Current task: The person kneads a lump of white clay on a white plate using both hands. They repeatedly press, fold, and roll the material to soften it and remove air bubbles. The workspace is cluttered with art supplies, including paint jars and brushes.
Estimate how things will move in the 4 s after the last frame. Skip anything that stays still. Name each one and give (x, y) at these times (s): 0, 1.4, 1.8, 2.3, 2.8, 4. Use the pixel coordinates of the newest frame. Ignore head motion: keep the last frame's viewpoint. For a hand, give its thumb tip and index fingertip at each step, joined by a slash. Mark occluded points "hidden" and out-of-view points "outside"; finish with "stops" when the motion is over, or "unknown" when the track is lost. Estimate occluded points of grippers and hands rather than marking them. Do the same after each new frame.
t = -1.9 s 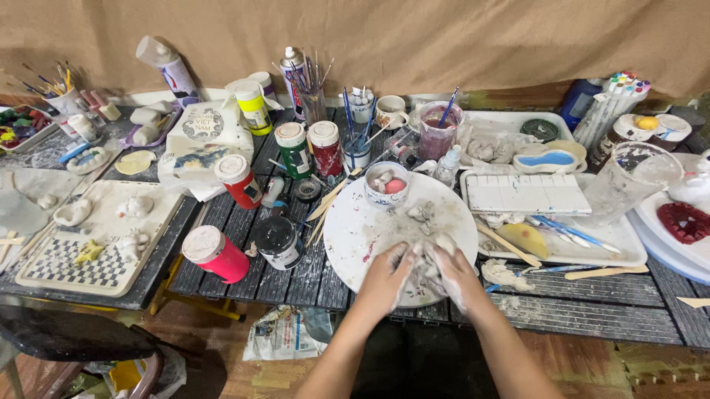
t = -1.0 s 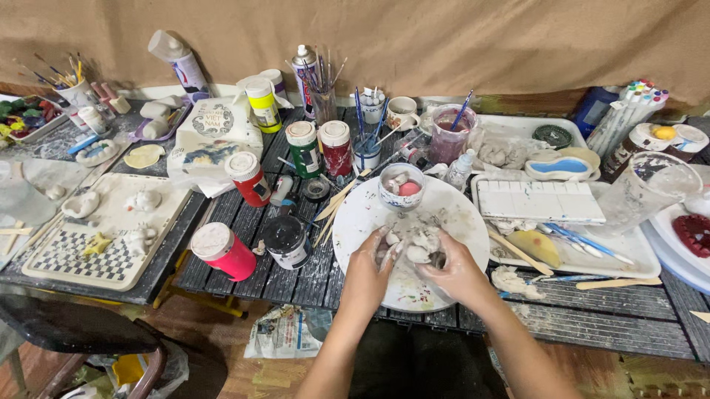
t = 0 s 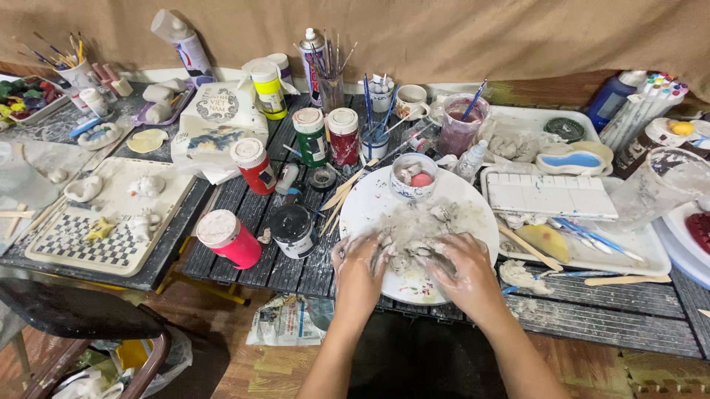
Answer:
small clear spray bottle: (470, 162) (530, 140) (454, 246) (455, 248) (449, 258) (460, 246)
left hand: (386, 257)/(382, 234) (371, 234)/(365, 208) (441, 186)/(472, 186) (442, 198)/(459, 181) (448, 241)/(459, 213) (400, 229)/(406, 209)
right hand: (427, 265)/(435, 245) (507, 164)/(524, 133) (452, 272)/(451, 229) (456, 271)/(449, 222) (457, 293)/(452, 222) (463, 276)/(462, 227)

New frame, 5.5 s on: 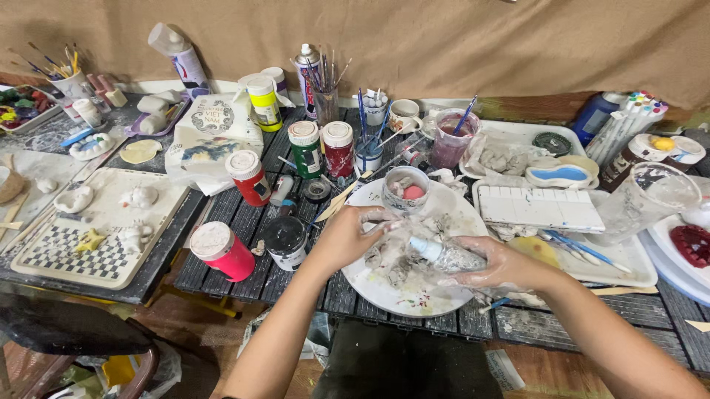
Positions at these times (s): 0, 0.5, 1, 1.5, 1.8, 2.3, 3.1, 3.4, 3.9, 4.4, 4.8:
lump of white-grey clay: (399, 259) (399, 259) (399, 259) (395, 267) (394, 268) (397, 270) (416, 262) (413, 264) (407, 266) (407, 271) (403, 270)
small clear spray bottle: (448, 256) (465, 251) (448, 257) (426, 265) (427, 265) (432, 264) (461, 262) (460, 261) (444, 266) (436, 269) (433, 267)
left hand: (382, 231)/(388, 221) (370, 237)/(371, 215) (405, 289)/(383, 229) (406, 288)/(375, 228) (405, 287)/(377, 229) (406, 287)/(383, 232) (426, 286)/(402, 222) (422, 287)/(409, 225) stops
right hand: (463, 281)/(459, 240) (468, 248)/(454, 222) (444, 281)/(427, 223) (421, 283)/(391, 243) (423, 283)/(395, 246) (434, 284)/(400, 246) (461, 281)/(432, 243) (460, 277)/(434, 237) (444, 285)/(415, 246) (433, 285)/(406, 244) (429, 284)/(405, 246)

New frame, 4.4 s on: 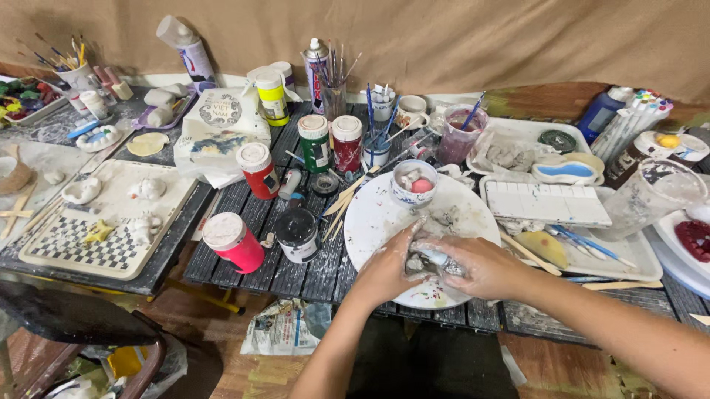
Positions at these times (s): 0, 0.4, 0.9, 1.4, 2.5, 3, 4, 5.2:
lump of white-grey clay: (418, 263) (415, 262) (420, 258) (423, 257) (424, 261) (427, 261) (433, 254) (420, 258)
small clear spray bottle: (446, 262) (443, 260) (452, 252) (457, 247) (474, 264) (466, 264) (529, 156) (481, 176)
left hand: (428, 279)/(417, 216) (427, 280)/(417, 218) (428, 279)/(421, 228) (426, 278)/(418, 231) (429, 280)/(424, 236) (430, 280)/(423, 233) (436, 276)/(434, 232) (412, 285)/(398, 240)
right hand: (443, 278)/(417, 237) (439, 276)/(416, 238) (445, 273)/(431, 230) (455, 268)/(449, 222) (467, 284)/(455, 239) (461, 286)/(444, 241) (514, 155)/(535, 122) (430, 278)/(432, 245)

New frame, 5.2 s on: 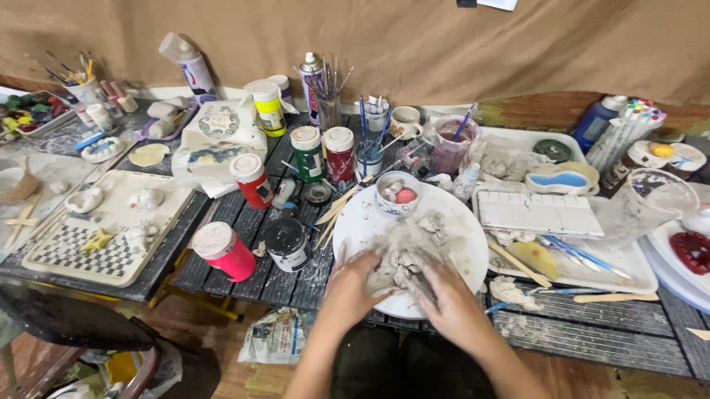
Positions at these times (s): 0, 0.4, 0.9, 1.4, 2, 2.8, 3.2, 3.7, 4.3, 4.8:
lump of white-grey clay: (403, 266) (403, 271) (409, 271) (413, 272) (397, 268) (446, 257) (436, 256) (413, 260) (423, 254) (421, 254)
left hand: (398, 293)/(385, 248) (399, 289)/(391, 258) (403, 290)/(398, 259) (408, 289)/(400, 259) (401, 297)/(376, 232) (386, 252)/(384, 230) (410, 249)/(408, 233) (408, 248)/(409, 232) (411, 242)/(417, 228) (403, 246)/(406, 231)
right hand: (415, 287)/(416, 254) (412, 297)/(414, 264) (420, 299)/(428, 262) (420, 301)/(427, 262) (398, 279)/(398, 252) (438, 256)/(436, 244) (458, 235)/(437, 230) (410, 273)/(419, 230) (430, 219)/(439, 204) (440, 227)/(437, 211)

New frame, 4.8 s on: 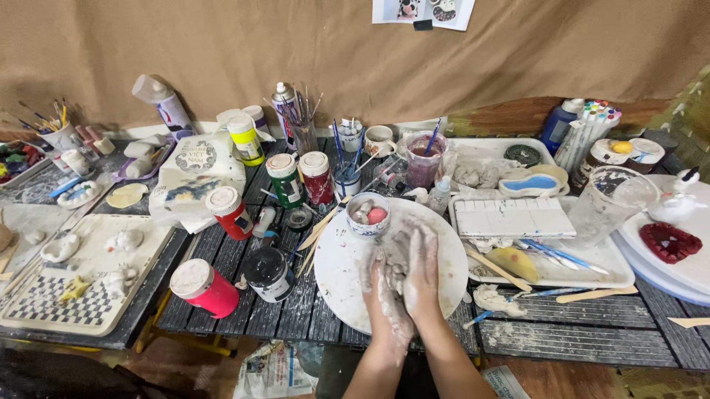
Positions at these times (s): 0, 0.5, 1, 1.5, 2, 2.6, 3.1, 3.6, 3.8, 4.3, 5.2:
lump of white-grey clay: (396, 269) (407, 278) (381, 276) (396, 280) (396, 277) (400, 284) (385, 288) (418, 289) (429, 284) (409, 279) (405, 280)
left hand: (378, 263)/(381, 247) (384, 267)/(358, 239) (364, 267)/(387, 250) (384, 273)/(407, 265) (371, 276)/(381, 253) (399, 267)/(389, 244) (371, 254)/(377, 272) (417, 276)/(386, 241) (406, 282)/(377, 250) (398, 271)/(413, 257) (398, 272)/(388, 249)
right hand: (410, 240)/(407, 225) (423, 257)/(411, 251) (395, 276)/(387, 250) (381, 278)/(369, 244) (410, 262)/(400, 256) (421, 277)/(405, 244) (437, 283)/(434, 244) (429, 271)/(417, 261) (443, 267)/(431, 260) (406, 280)/(421, 245) (408, 269)/(408, 247)

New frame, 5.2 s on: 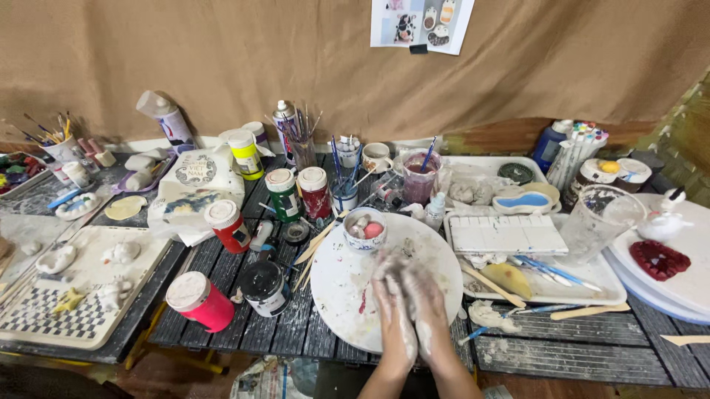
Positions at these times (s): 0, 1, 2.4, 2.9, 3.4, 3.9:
lump of white-grey clay: (404, 293) (399, 306) (384, 313) (389, 324) (401, 306) (407, 305)
left hand: (396, 284)/(387, 261) (377, 279)/(393, 255) (373, 301)/(397, 280) (358, 275)/(390, 262) (377, 305)/(385, 277) (367, 290)/(360, 246)
right hand: (407, 281)/(407, 260) (408, 284)/(414, 250) (374, 313)/(363, 285) (396, 316)/(385, 276) (382, 299)/(379, 260) (413, 275)/(420, 244)

